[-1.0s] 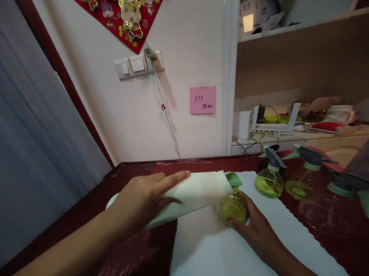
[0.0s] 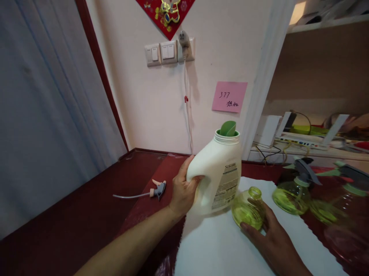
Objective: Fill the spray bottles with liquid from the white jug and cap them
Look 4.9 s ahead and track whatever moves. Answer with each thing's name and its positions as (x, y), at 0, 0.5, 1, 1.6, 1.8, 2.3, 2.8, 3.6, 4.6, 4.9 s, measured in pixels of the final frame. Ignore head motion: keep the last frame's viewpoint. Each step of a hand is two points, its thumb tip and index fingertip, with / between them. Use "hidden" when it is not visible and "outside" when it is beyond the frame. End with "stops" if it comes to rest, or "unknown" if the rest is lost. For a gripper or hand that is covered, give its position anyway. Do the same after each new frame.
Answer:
translucent yellow bottle: (248, 210) (250, 211) (249, 211) (247, 209) (247, 209) (247, 209) (250, 207) (275, 223) (285, 236) (283, 235)
gray spray head with pink trigger and tube: (159, 189) (159, 189) (158, 188) (155, 189) (180, 199) (250, 195) outside (291, 195) (289, 198) (289, 199)
left hand: (201, 174)/(193, 157) (206, 181)/(199, 166) (161, 188)/(164, 177) (149, 198)/(157, 191) (169, 224)/(177, 207) unknown

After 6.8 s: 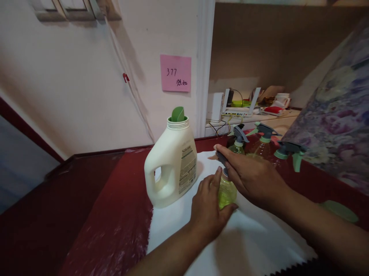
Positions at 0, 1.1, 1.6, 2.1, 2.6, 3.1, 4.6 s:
translucent yellow bottle: (226, 192) (227, 198) (228, 196) (231, 196) (230, 197) (230, 197) (243, 176)
gray spray head with pink trigger and tube: (223, 162) (226, 163) (225, 159) (224, 159) (224, 160) (223, 159) (246, 147)
left hand: (236, 207)/(220, 169) (240, 178)/(239, 177) (238, 175)/(233, 172) (242, 172)/(230, 169) (244, 174)/(227, 172) (247, 179)/(229, 170) (221, 177)/(213, 167)
right hand: (228, 164)/(216, 148) (232, 166)/(219, 149) (231, 163)/(218, 147) (230, 162)/(217, 146) (232, 163)/(218, 148) (231, 163)/(218, 148) (237, 185)/(244, 165)

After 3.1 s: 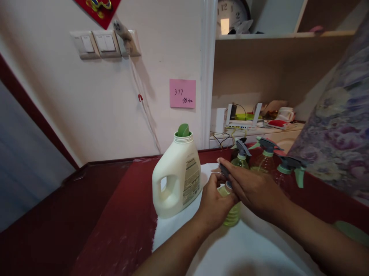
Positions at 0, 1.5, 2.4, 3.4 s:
translucent yellow bottle: (231, 209) (247, 189) (251, 189) (252, 193)
gray spray head with pink trigger and tube: (225, 172) (248, 161) (253, 160) (255, 162)
left hand: (247, 191)/(231, 182) (224, 189)/(217, 179) (228, 215)/(228, 206) outside/(215, 262)
right hand: (232, 176)/(219, 161) (241, 199)/(247, 178) (248, 199)/(259, 179) (253, 258)/(245, 236)

